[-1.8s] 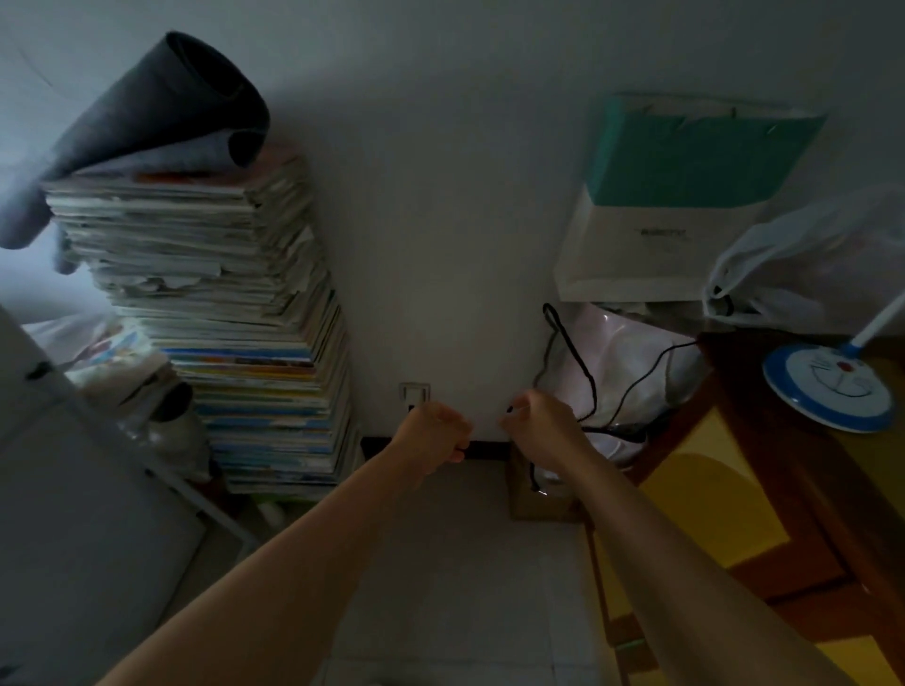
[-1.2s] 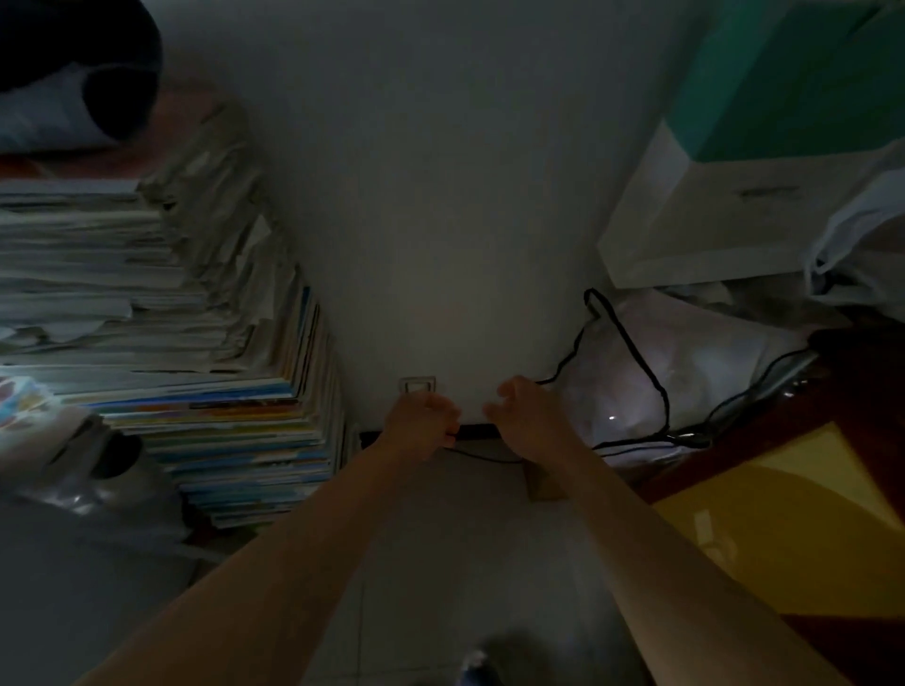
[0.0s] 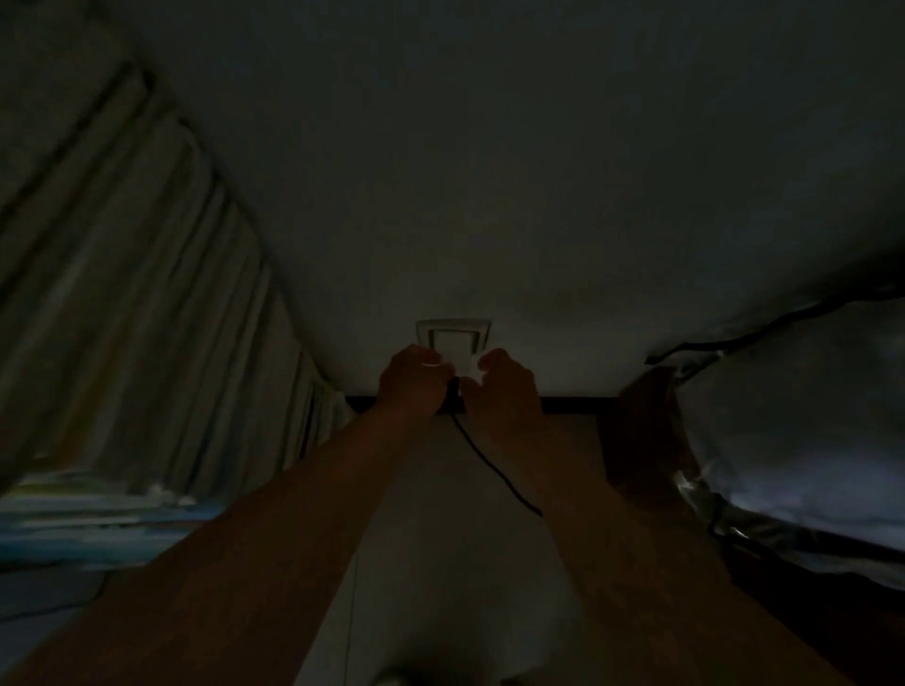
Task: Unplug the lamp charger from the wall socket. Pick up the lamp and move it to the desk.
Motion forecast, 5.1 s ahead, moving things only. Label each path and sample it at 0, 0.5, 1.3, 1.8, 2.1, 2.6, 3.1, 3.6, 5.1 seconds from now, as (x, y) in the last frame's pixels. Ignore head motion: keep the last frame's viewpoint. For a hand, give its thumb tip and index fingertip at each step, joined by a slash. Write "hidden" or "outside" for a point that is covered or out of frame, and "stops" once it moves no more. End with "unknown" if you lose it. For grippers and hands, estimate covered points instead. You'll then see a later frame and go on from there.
white USB charger plug: (452, 352) (455, 345) (457, 373) (446, 256) outside hidden hidden hidden hidden
black power cable: (498, 474) (498, 474) (483, 491) (574, 396) hidden hidden hidden hidden hidden
left hand: (449, 361)/(451, 367) (446, 338)/(437, 334) (457, 375)/(450, 385) (431, 222)/(413, 243) outside unknown
right hand: (461, 377)/(485, 355) (459, 345)/(468, 340) (473, 385)/(480, 364) (524, 410)/(528, 420) (703, 353)/(659, 376) unknown

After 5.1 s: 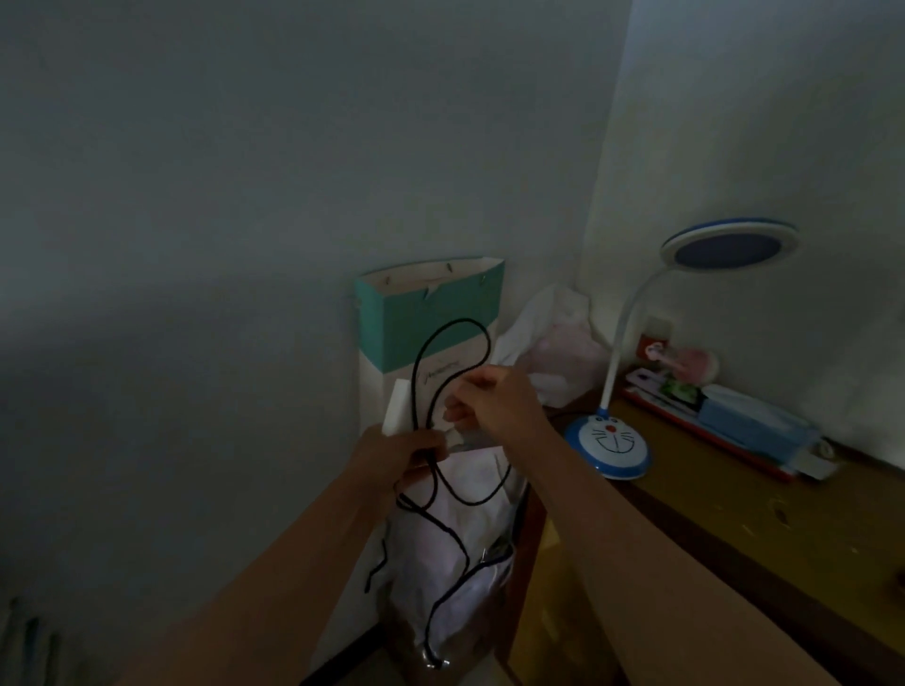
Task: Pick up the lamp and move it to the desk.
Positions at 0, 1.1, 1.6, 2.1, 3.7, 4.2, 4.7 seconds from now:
blue and white Doraemon desk lamp: (609, 446) (609, 446) (609, 446) (609, 446) (670, 509) (798, 667) outside
white USB charger plug: (399, 409) (457, 359) (532, 345) (536, 317) hidden (815, 395) outside
black power cable: (428, 417) (487, 390) (551, 373) (548, 355) hidden (786, 462) outside
left hand: (440, 439)/(438, 437) (488, 372)/(492, 375) (556, 362)/(560, 368) (556, 346)/(559, 340) unknown
right hand: (455, 384)/(453, 393) (530, 398)/(520, 392) (578, 384)/(561, 375) (596, 355)/(595, 359) (730, 353)/(729, 353) outside unknown

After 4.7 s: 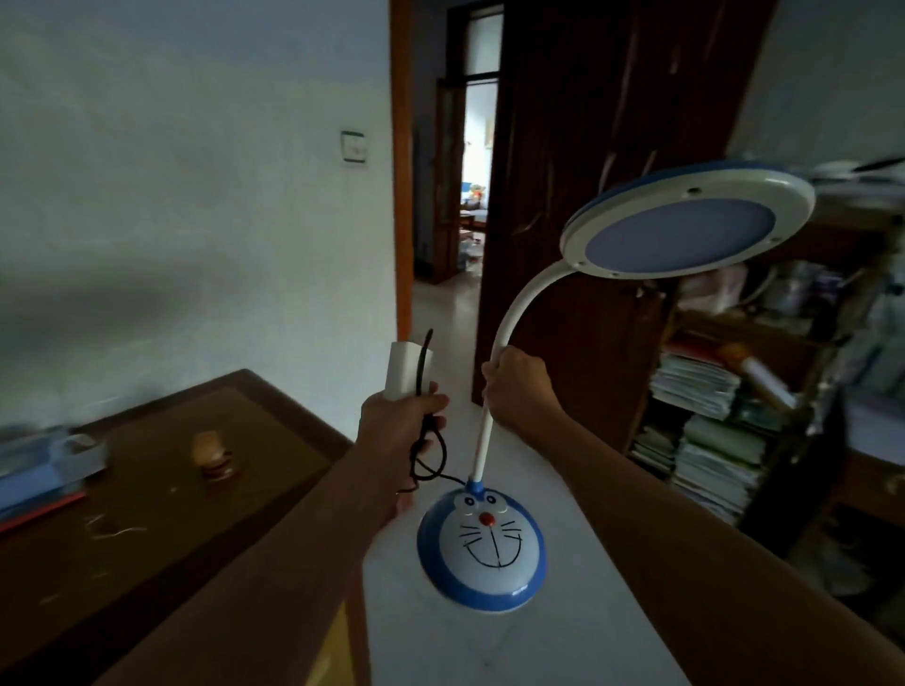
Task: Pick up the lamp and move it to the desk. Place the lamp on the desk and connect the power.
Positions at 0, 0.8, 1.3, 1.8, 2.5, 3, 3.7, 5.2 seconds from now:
blue and white Doraemon desk lamp: (482, 547) (801, 527) (883, 482) outside outside outside outside outside
white USB charger plug: (406, 371) (763, 360) (864, 342) outside outside outside (883, 339) (885, 341)
black power cable: (426, 436) (777, 414) (861, 390) outside outside outside (895, 360) (900, 362)
left hand: (443, 402)/(435, 391) (802, 394)/(791, 388) (892, 372)/(883, 366) outside outside outside (902, 351)/(898, 348) (904, 356)/(903, 349)
right hand: (492, 360)/(493, 367) (849, 374)/(840, 379) outside outside outside outside outside outside

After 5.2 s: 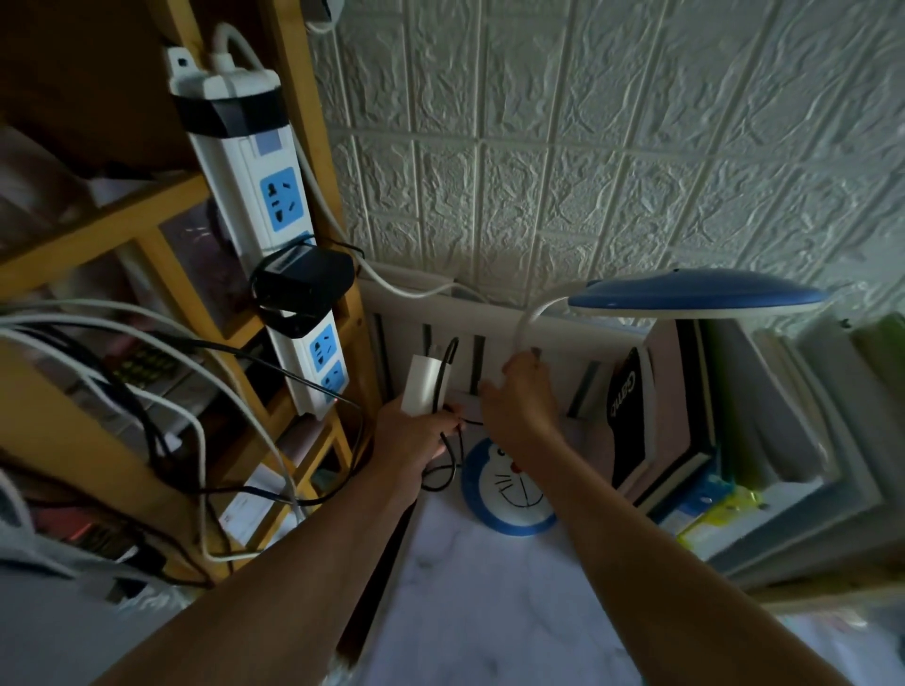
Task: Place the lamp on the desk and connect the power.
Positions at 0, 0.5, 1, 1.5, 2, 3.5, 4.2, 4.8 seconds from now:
white USB charger plug: (423, 385) (409, 383) (424, 391) (408, 315) (347, 246) (321, 217) (308, 204) (279, 193)
black power cable: (445, 450) (438, 438) (467, 486) (437, 577) (415, 546) (445, 502) (442, 506) (435, 495)
left hand: (461, 419)/(453, 407) (453, 411)/(426, 405) (480, 432)/(461, 437) (458, 364)/(428, 341) (345, 304)/(382, 282) (276, 238)/(250, 206) (288, 227)/(263, 201) (272, 229)/(252, 198)
right hand: (487, 377)/(505, 365) (465, 409)/(466, 409) (488, 362)/(485, 344) (433, 315)/(422, 316) (330, 257)/(357, 250) (328, 206)/(332, 181) (321, 194)/(320, 178) (314, 184)/(318, 155)

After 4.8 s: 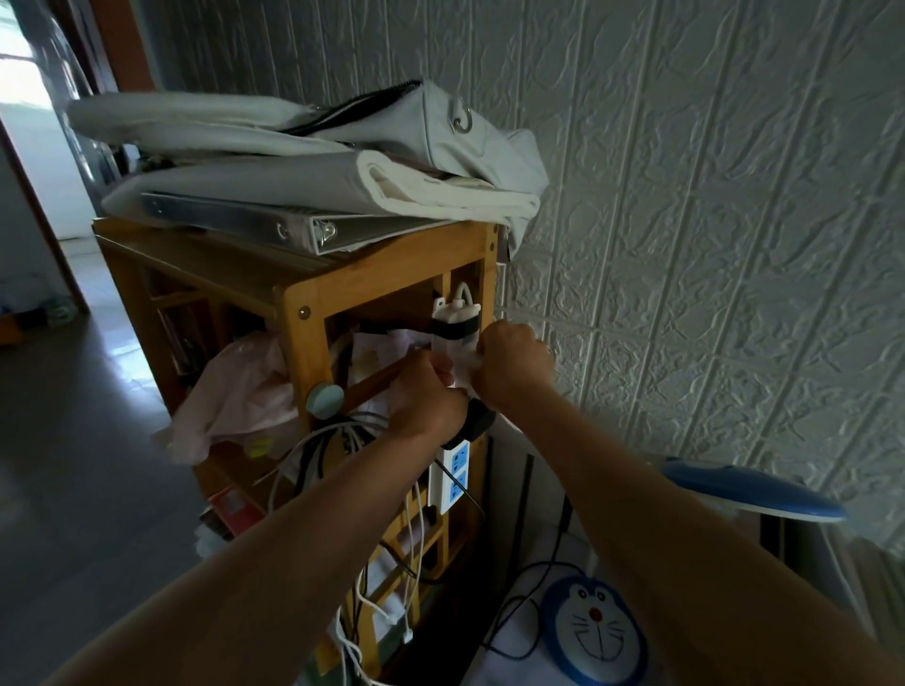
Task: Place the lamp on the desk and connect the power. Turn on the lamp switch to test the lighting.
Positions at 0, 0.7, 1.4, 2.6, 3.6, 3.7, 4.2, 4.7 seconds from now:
white USB charger plug: (465, 365) (484, 381) stops
black power cable: (526, 591) (517, 613) (561, 571) (478, 595) (491, 600) (495, 602) (543, 544) (543, 544)
left hand: (458, 385)/(449, 364) (501, 428)/(498, 397) (551, 574)/(548, 530) (461, 628)/(476, 600) (498, 679)/(508, 632) (496, 681)/(499, 633) (480, 682)/(459, 661) (503, 680)/(503, 629)
right hand: (486, 363)/(491, 345) (525, 437)/(556, 382) (557, 589)/(584, 522) (520, 668)/(522, 581) outside/(543, 623) outside/(541, 622) outside/(523, 625) outside/(546, 621)

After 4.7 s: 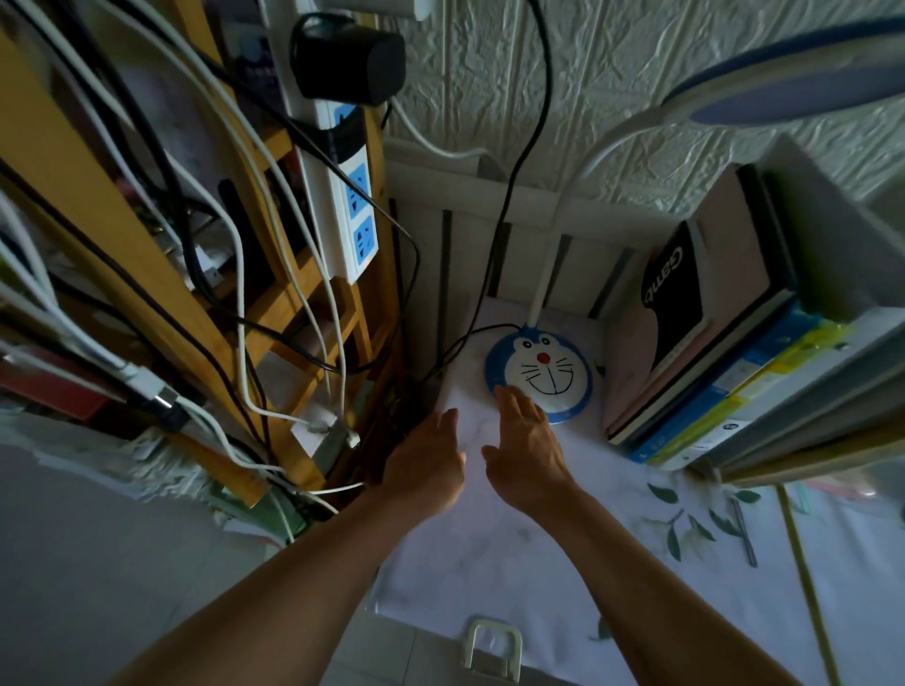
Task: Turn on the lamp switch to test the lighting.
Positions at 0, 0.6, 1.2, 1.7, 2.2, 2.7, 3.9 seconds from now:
left hand: (463, 443)/(452, 400) (540, 416)/(519, 358) (526, 388)/(519, 341) (519, 391)/(517, 348) (516, 401)/(512, 350) (516, 403)/(514, 351) (511, 401)/(506, 351)
right hand: (487, 444)/(500, 376) (537, 433)/(556, 364) (532, 404)/(544, 343) (538, 407)/(540, 346) stops

